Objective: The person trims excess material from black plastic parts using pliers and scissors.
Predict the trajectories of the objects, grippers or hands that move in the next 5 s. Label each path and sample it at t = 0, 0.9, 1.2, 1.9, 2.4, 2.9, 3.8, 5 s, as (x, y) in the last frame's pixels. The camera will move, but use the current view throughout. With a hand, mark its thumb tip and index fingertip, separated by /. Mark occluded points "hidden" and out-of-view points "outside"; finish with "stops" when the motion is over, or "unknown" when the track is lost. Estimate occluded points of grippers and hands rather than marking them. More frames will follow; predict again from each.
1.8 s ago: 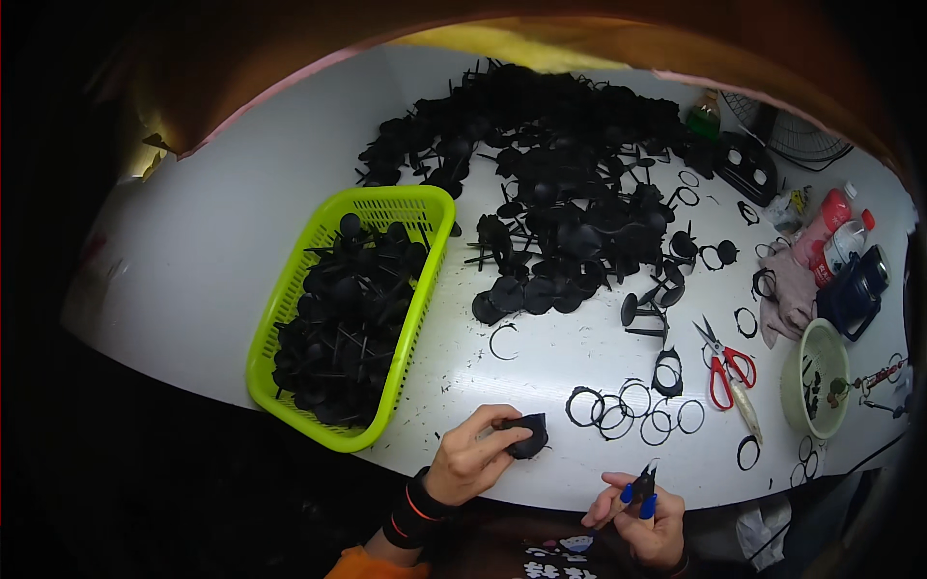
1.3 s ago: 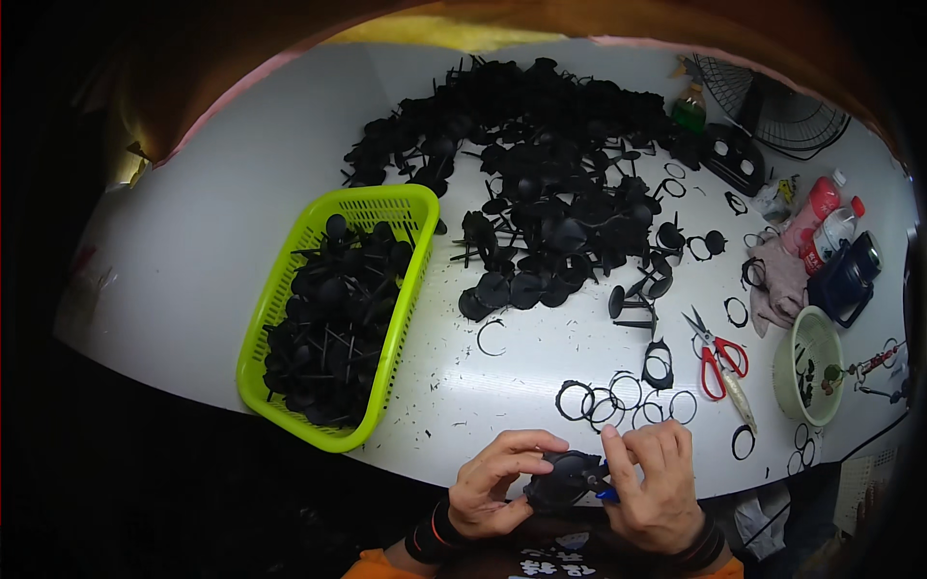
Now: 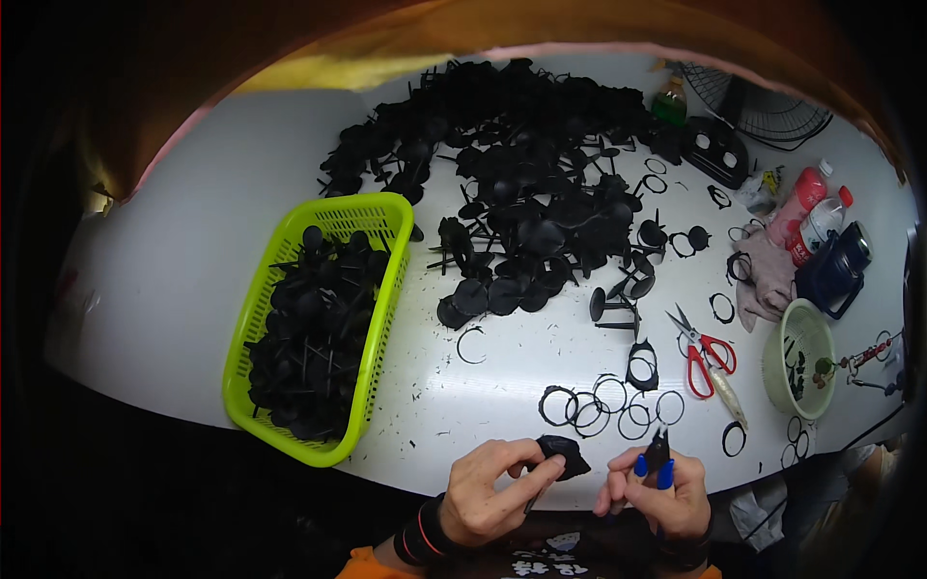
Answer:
blue-handled cutting pliers: (656, 463) (689, 453) (607, 500) (593, 547) (597, 526) (605, 519) (621, 437) (621, 437)
red-handled scissors: (701, 349) (701, 349) (701, 349) (701, 349) (701, 349) (701, 349) (710, 348) (612, 507)
black plastic disc with stem: (561, 457) (521, 501) (544, 481) (551, 470) (559, 482) (563, 480) (528, 466) (563, 480)
left hand: (552, 476)/(567, 463) (532, 517)/(541, 514) (527, 496)/(537, 478) (553, 482)/(551, 466) (560, 518)/(573, 494) (546, 507)/(569, 492) (504, 479)/(506, 446) (561, 487)/(572, 457)
right hand: (624, 493)/(613, 475) (665, 492)/(649, 452) (616, 499)/(614, 447) (588, 574)/(552, 545) (616, 563)/(554, 548) (617, 554)/(566, 533) (718, 379)/(726, 349) (599, 571)/(590, 481)

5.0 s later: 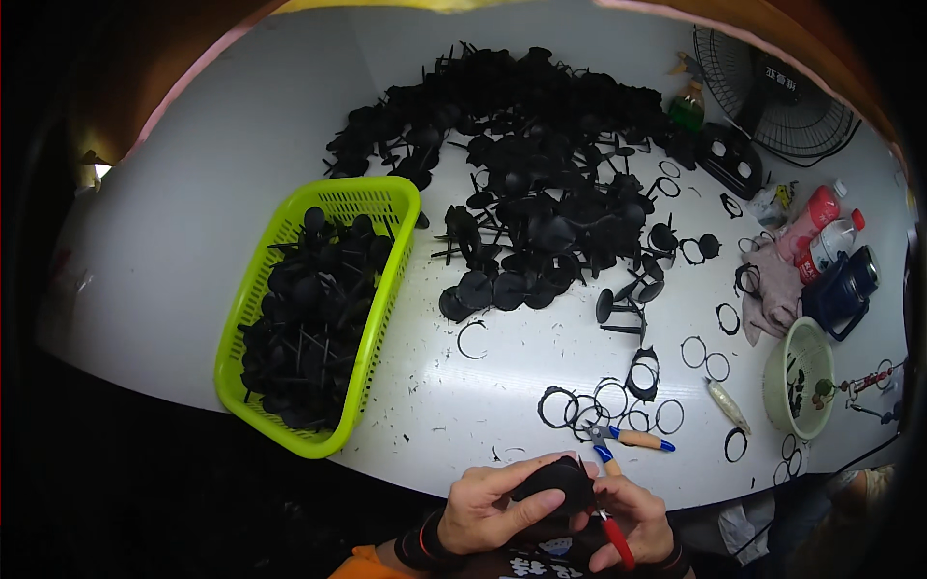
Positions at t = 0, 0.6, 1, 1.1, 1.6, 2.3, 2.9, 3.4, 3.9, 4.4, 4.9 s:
red-handled scissors: (605, 518) (605, 530) (603, 532) (603, 532) (606, 538) (607, 539) (595, 540) (597, 538) (596, 540) (707, 444) (717, 419)
black plastic disc with stem: (556, 485) (558, 499) (561, 502) (561, 503) (562, 509) (560, 510) (551, 504) (552, 505) (546, 506) (567, 508) (534, 495)
ragged black plastic trim strip: hidden hidden hidden hidden hidden hidden hidden hidden hidden (644, 468) (735, 333)
left hand: (554, 493)/(566, 463) (558, 514)/(570, 469) (555, 517)/(567, 472) unknown
right hand: (586, 577)/(582, 487) outside/(579, 500) (591, 577)/(579, 509) (590, 575)/(580, 509) (595, 576)/(583, 512) (589, 570)/(587, 519) (573, 575)/(574, 518) outside/(575, 507) (569, 575)/(574, 518) (694, 454)/(682, 445) (708, 429)/(729, 408)

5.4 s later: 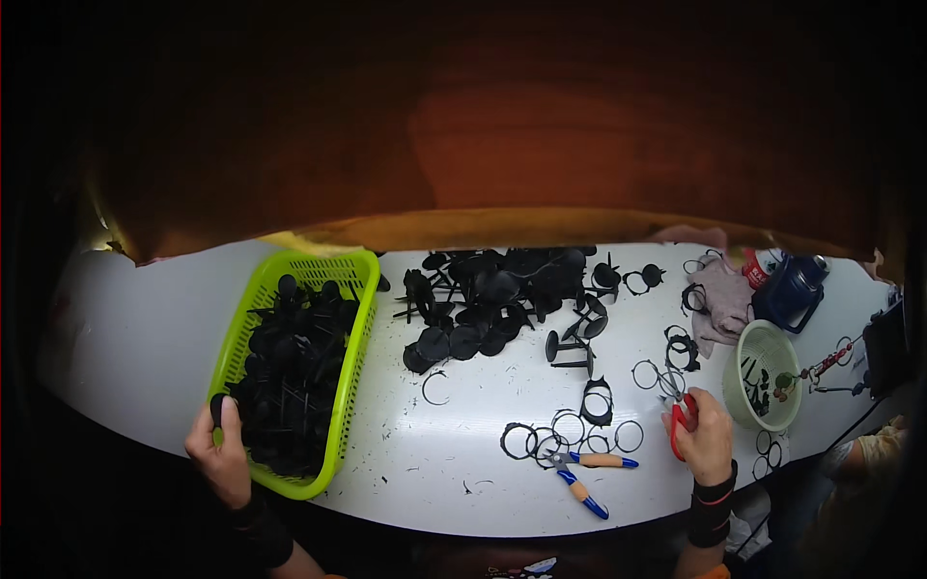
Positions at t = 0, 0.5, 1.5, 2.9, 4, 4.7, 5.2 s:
blue-handled cutting pliers: (578, 469) (578, 469) (624, 490) (626, 470) (615, 494) (656, 403) (579, 428)
red-handled scissors: (679, 410) (666, 374) stops
black plastic disc with stem: (553, 346) (539, 381) (506, 452) hidden (557, 491) (505, 472) (470, 491)
black plastic disc with stem: (584, 360) (584, 360) (584, 360) (584, 360) (584, 360) (584, 360) (566, 427)
left hand: (237, 411)/(230, 417) (554, 371)/(564, 341) (504, 451)/(503, 441) (450, 490)/(457, 480) (535, 495)/(556, 479) (493, 480)/(486, 457) (459, 494)/(449, 469)
right hand: (670, 420)/(690, 395) (588, 452)/(608, 408) (609, 518)/(595, 474) (612, 479)/(597, 451) (567, 510)/(571, 481) (635, 401)/(647, 385) (585, 432)/(585, 416)

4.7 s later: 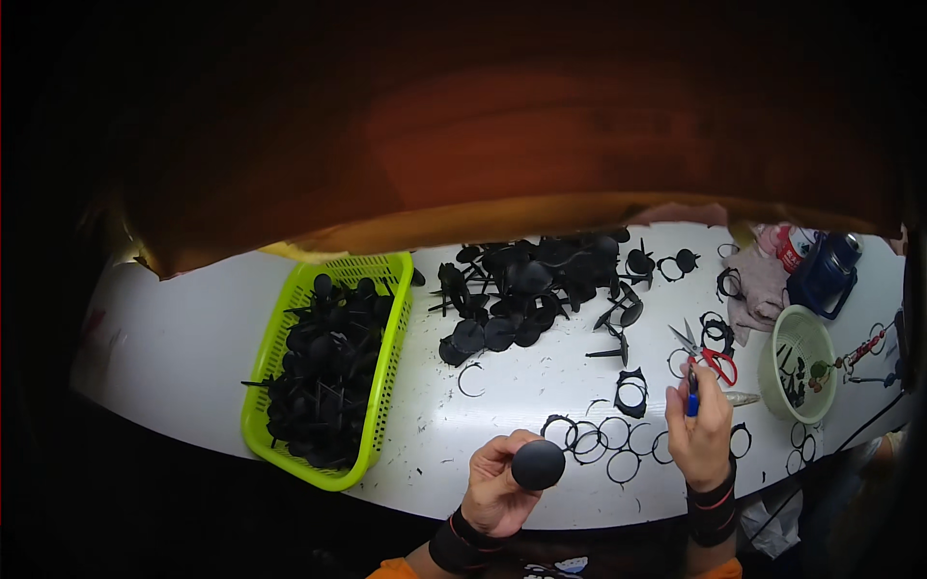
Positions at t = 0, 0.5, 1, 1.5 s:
blue-handled cutting pliers: (692, 394) (612, 420) (595, 457) (592, 458)
black plastic disc with stem: (537, 465) (505, 483) (533, 476) (532, 446)
black plastic disc with stem: (618, 349) (603, 418) (585, 438) (585, 438)
left hand: (526, 472)/(519, 449) (491, 486)/(481, 462) (511, 490)/(516, 461) (537, 457)/(543, 438)
right hand: (672, 391)/(684, 374) (622, 422)/(622, 406) (613, 435)/(632, 402) (719, 376)/(724, 345)

